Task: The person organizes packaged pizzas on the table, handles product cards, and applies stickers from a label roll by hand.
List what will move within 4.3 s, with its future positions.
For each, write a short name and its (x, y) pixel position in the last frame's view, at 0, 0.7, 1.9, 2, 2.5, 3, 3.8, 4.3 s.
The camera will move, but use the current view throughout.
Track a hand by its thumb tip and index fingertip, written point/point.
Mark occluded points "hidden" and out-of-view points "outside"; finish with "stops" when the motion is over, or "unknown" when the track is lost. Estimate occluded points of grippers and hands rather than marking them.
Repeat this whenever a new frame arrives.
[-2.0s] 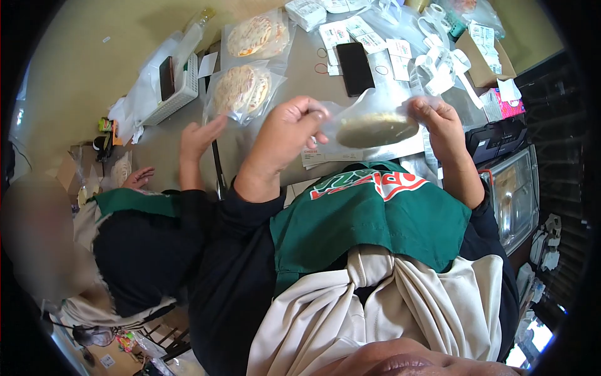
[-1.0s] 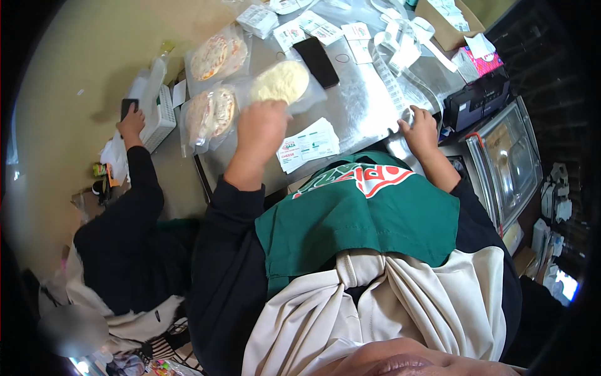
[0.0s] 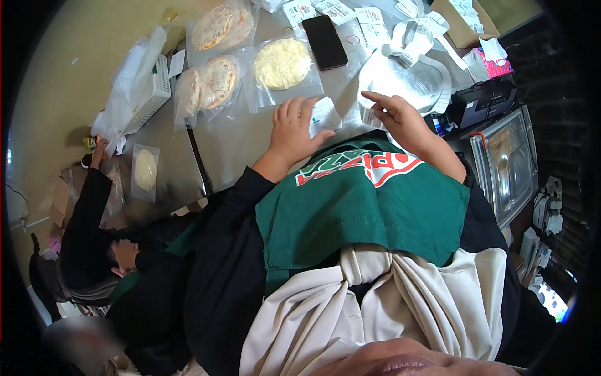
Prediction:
long white sticker strip: (371, 89) (380, 85) (378, 90) (377, 91) (367, 90) (359, 86) (365, 90) (369, 92)
left hand: (329, 130)/(319, 101) (355, 123)/(358, 123) (364, 132)/(362, 121) (362, 132)/(361, 122) (352, 126)/(350, 117) (345, 125)/(345, 116) (308, 128)/(302, 128) (304, 129)/(292, 114)
right hand: (380, 115)/(366, 97) (399, 90)/(379, 101) (377, 107)/(378, 118) (373, 107)/(375, 117) (364, 105)/(366, 114) (358, 103)/(362, 114) (367, 103)/(368, 112) (370, 107)/(371, 115)

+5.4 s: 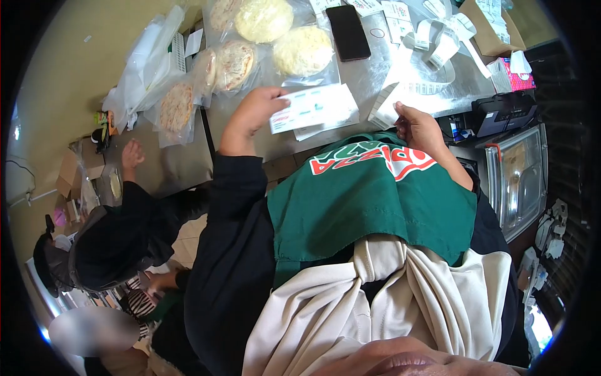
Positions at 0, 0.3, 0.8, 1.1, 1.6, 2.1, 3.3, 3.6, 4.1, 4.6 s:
white printed product card: (310, 107) (282, 90) (306, 70) (298, 53) (303, 52) stops
white printed product card: hidden (324, 115) (324, 115) (324, 115) (324, 115) (324, 115) (324, 115) (330, 102) (246, 69) (262, 35)
left hand: (286, 102)/(288, 102) (268, 98)/(270, 99) (303, 80)/(306, 82) (306, 67)/(308, 61) (376, 126)/(378, 115) (367, 125)/(364, 118) (314, 120)/(306, 106) (308, 105)/(304, 102) (236, 78)/(237, 81) (251, 41)/(255, 40)
right hand: (397, 104)/(399, 114) (393, 104)/(393, 117) (395, 107)/(393, 120) (398, 108)/(395, 122) (400, 101)/(402, 115) (397, 105)/(399, 118) (399, 107)/(399, 119) (396, 106)/(400, 117) (400, 106)/(402, 121) (405, 111)/(408, 127)

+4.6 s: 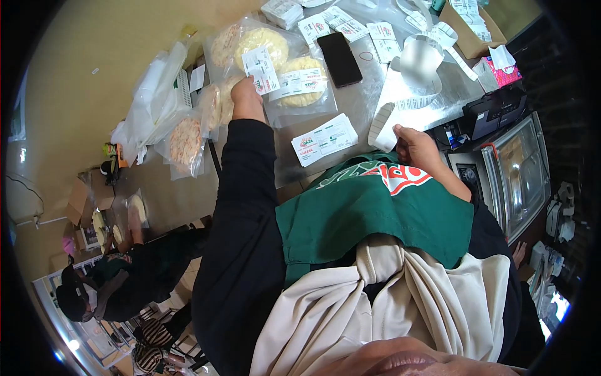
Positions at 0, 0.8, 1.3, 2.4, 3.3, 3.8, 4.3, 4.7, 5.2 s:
bagged cheese pizza: (263, 49) (261, 50) (291, 66) (297, 83) stops
long white sticker strip: (393, 107) (398, 107) (395, 108) (381, 106) (375, 117) (374, 119) (382, 115) (382, 115) (388, 114)
white printed product card: (261, 70) (260, 47) (290, 45) (285, 67) stops
left hand: (251, 75)/(254, 74) (249, 61)/(258, 58) (247, 37)/(254, 35) (362, 141)/(359, 133) (355, 149)/(356, 144) (359, 148)/(359, 141) (365, 151)/(365, 143) (364, 152)/(363, 148) (328, 137)/(327, 138)
right hand: (397, 127)/(402, 141) (404, 131)/(405, 146) (401, 128)/(400, 142) (374, 125)/(379, 137) (368, 133)/(375, 143) (371, 135)/(379, 145) (373, 135)/(372, 144) (373, 135)/(375, 147) (380, 134)/(383, 144)

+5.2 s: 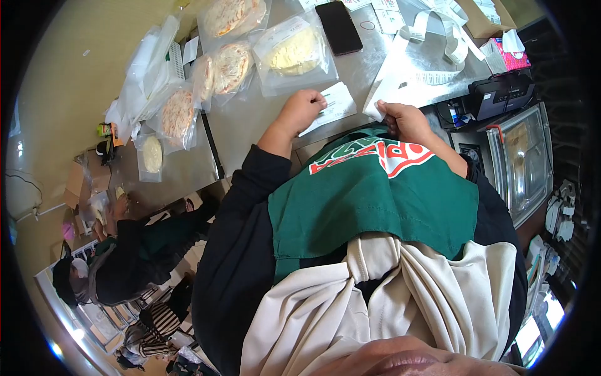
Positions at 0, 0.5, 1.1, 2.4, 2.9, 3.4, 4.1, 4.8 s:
long white sticker strip: (390, 83) (388, 81) (389, 80) (369, 72) (366, 74) (367, 75) (364, 75) (369, 73)
white printed product card: (330, 104) (330, 104) (330, 104) (152, 172) (151, 189) (147, 184) (148, 173) (147, 160)
left hand: (324, 106)/(324, 107) (322, 115)/(317, 116) (312, 119)/(304, 103) (158, 178)/(161, 174) (162, 196)/(162, 199) (156, 195)/(156, 197) (148, 183)/(148, 185) (146, 172)/(152, 172)
right hand: (380, 103)/(384, 114) (379, 103)/(385, 114) (379, 101)/(385, 111) (343, 90)/(348, 90) (346, 93)/(348, 88) (343, 94)/(349, 88) stops

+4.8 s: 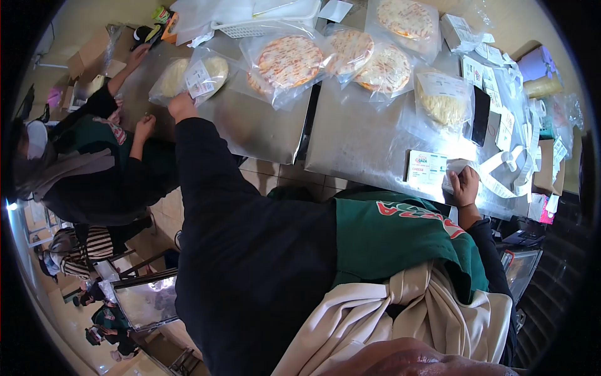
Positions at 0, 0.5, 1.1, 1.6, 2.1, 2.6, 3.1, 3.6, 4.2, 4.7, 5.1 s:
bagged cheese pizza: (209, 75) (210, 104) (211, 105) (241, 120) (453, 96) (465, 104) (440, 96) stops
long white sticker strip: (483, 175) (479, 172) (478, 174) (484, 176) (490, 174) (494, 179) (492, 176) (498, 175) (496, 178) (494, 178) (482, 179)
white printed product card: (198, 80) (203, 106) (209, 102) (240, 100) (485, 86) (492, 99) (477, 91) stops
left hand: (186, 91)/(192, 95) (192, 117)/(194, 116) (195, 114)/(203, 115) (190, 100)/(201, 96) (465, 56)/(472, 62) (487, 104)/(475, 91) (455, 158)/(453, 144) (432, 185)/(447, 157) (462, 195)/(474, 178) (470, 200)/(474, 197) (425, 172)/(421, 171)
right hand: (453, 173)/(460, 171) (453, 172)/(460, 174) (453, 172)/(461, 174) (454, 174)/(461, 175) (463, 176)/(465, 177) (469, 179)/(469, 182) (470, 177)/(469, 181) (487, 177)/(478, 185) (483, 179)/(478, 192) (478, 179)/(475, 193) (460, 191)/(461, 195)

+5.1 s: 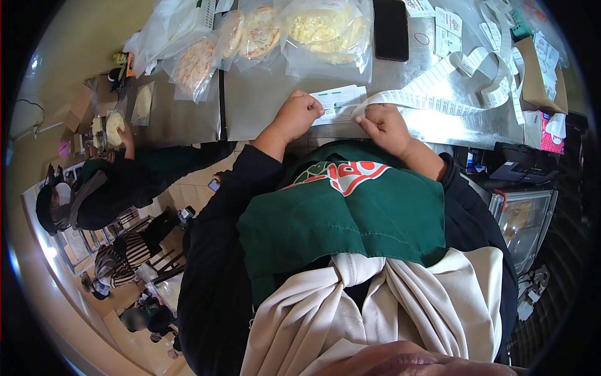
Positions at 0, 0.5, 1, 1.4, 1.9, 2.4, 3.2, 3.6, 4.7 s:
long white sticker strip: (397, 97) (396, 93) (396, 100) (396, 101) (389, 93) (390, 93) (387, 87) (383, 86) (392, 89)
white printed product card: (337, 103) (337, 103) (337, 103) (327, 96) (166, 121) (153, 138) (132, 118) (139, 112) (138, 103)
left hand: (321, 111)/(319, 111) (325, 112)/(314, 102) (314, 112)/(309, 95) (306, 95)/(305, 92) (169, 135)/(173, 132) (159, 148)/(160, 146) (136, 127)/(139, 123) (136, 122)/(139, 120) (142, 116)/(143, 118)
right hand: (361, 119)/(371, 124) (360, 116)/(368, 120) (363, 125)/(373, 129) (363, 125)/(374, 127) (361, 113)/(373, 119) (366, 102)/(367, 105) (371, 95)/(372, 101) (366, 96)/(367, 101) (373, 95)/(373, 102)

